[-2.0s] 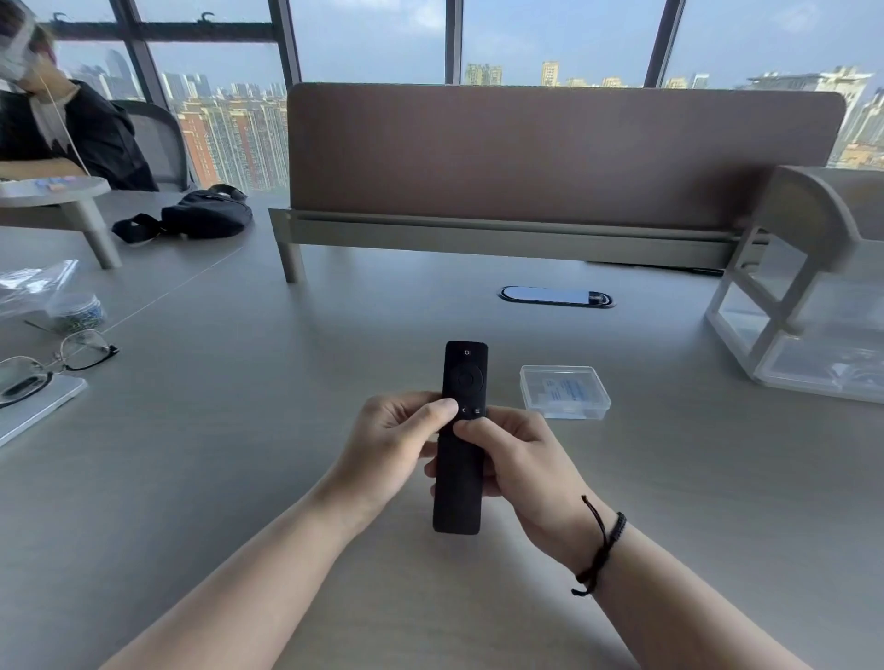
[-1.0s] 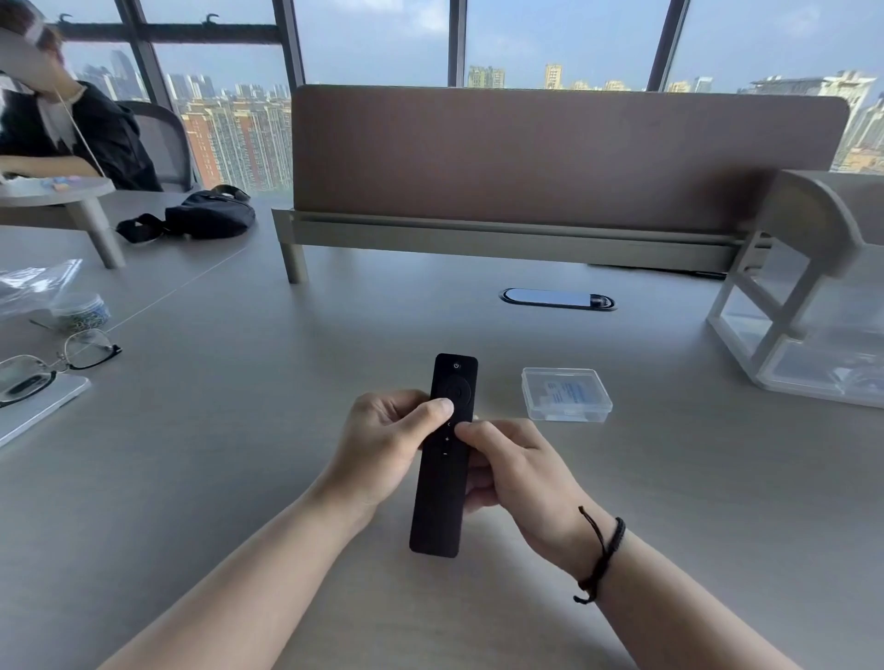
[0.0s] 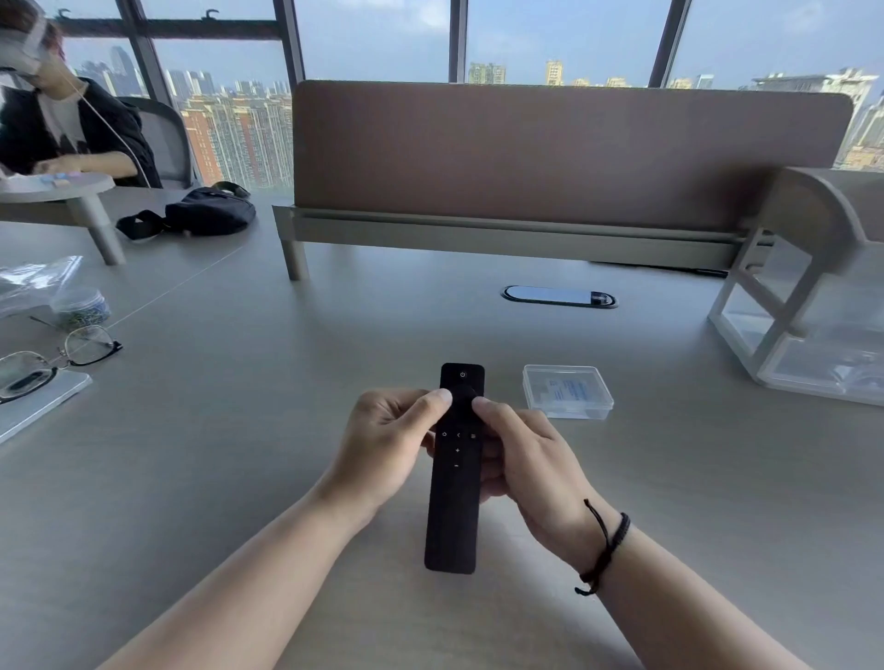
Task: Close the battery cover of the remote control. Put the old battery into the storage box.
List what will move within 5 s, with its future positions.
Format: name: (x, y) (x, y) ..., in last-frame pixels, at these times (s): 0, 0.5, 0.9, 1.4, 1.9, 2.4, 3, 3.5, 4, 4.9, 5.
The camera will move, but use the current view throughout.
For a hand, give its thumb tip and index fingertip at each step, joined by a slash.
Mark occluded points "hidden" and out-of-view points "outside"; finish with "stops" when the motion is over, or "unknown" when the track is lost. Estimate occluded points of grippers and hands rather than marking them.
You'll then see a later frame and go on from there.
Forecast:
black remote control: (456, 467) (471, 469) (454, 472) (451, 475) (450, 476) (454, 464) (402, 434) (392, 447) (386, 425) stops
left hand: (445, 389)/(451, 434) (454, 391)/(452, 432) (454, 402)/(471, 428) (452, 396)/(469, 422) (458, 398)/(478, 419) (455, 386)/(474, 416) (414, 361)/(418, 387) (434, 427)/(377, 338) (393, 397)/(383, 360) (484, 402)/(538, 440) (480, 405)/(525, 431)
right hand: (476, 401)/(442, 442) (475, 393)/(451, 446) (463, 402)/(441, 449) (448, 427)/(439, 460) (447, 430)/(439, 467) (449, 412)/(443, 454) (525, 371)/(511, 396) (456, 477)/(472, 412) (450, 466)/(459, 434) (463, 464)/(476, 418) (462, 482)/(472, 408)

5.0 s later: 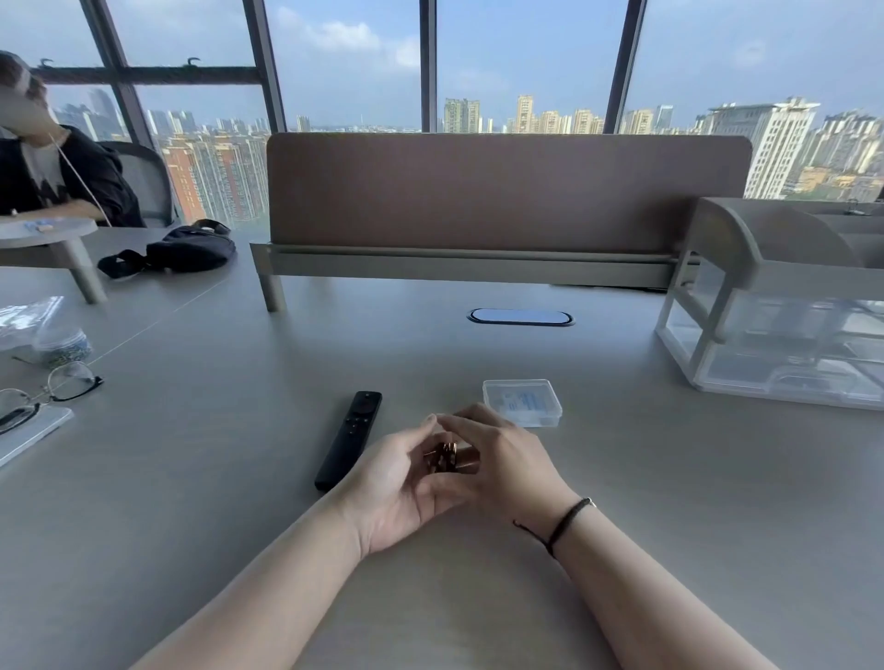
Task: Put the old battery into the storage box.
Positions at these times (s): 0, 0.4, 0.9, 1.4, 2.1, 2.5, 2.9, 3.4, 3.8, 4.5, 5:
pair of black and gold batteries: (442, 457) (419, 461) (398, 437) (407, 446) (419, 459) (430, 468) (440, 478) (453, 490) (452, 490) (462, 457) (451, 463)
small clear plastic storage box: (522, 402) (510, 408) (466, 429) (451, 428) (495, 449) (468, 501) (458, 464) (487, 468) (478, 462) (474, 445) (468, 462)
left hand: (437, 417)/(478, 439) (443, 418)/(423, 442) (452, 421)/(427, 398) (444, 429)/(429, 436) (485, 484)/(470, 428) (475, 468)/(431, 490) (523, 538)/(467, 538) (495, 506)/(463, 465) (485, 516)/(435, 380) (484, 503)/(450, 409) (470, 496)/(458, 444)
right hand: (418, 486)/(432, 421) (503, 430)/(519, 382) (456, 434)/(482, 428) (447, 433)/(448, 436) (502, 375)/(494, 414) (448, 428)/(488, 461) (454, 425)/(477, 463) (483, 395)/(485, 432) (481, 402)/(476, 426) (481, 400)/(474, 397) (478, 480)/(470, 445)

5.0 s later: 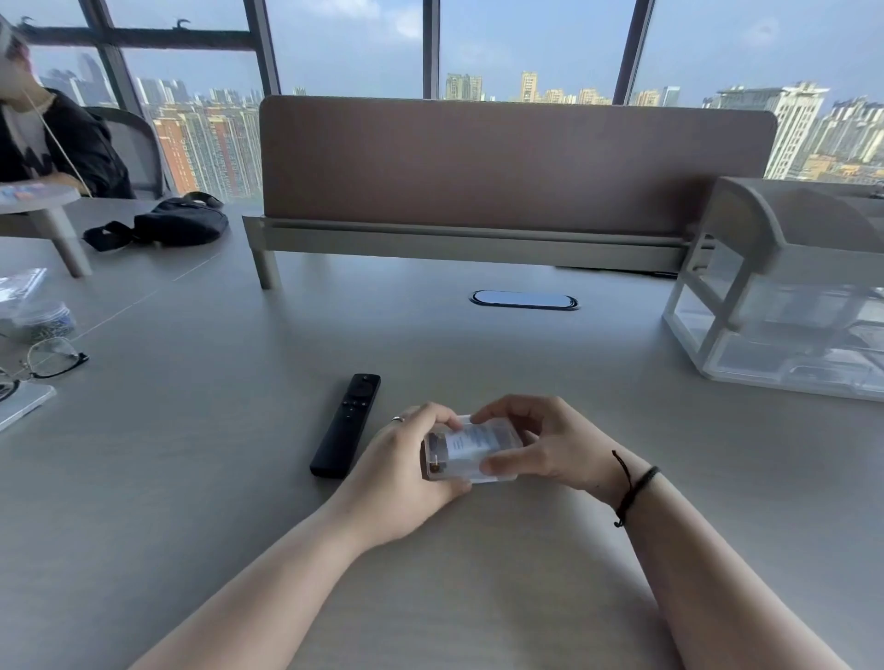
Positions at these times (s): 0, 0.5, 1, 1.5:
pair of black and gold batteries: (453, 450) (449, 448) (458, 398) (455, 398)
small clear plastic storage box: (471, 450) (467, 444) (474, 392) (471, 391)
left hand: (472, 485)/(461, 431) (464, 482)/(463, 440) (449, 443)/(445, 402) (467, 467)/(460, 474)
right hand: (482, 469)/(474, 432) (470, 475)/(487, 453) (480, 418)/(474, 388) (483, 412)/(474, 379)

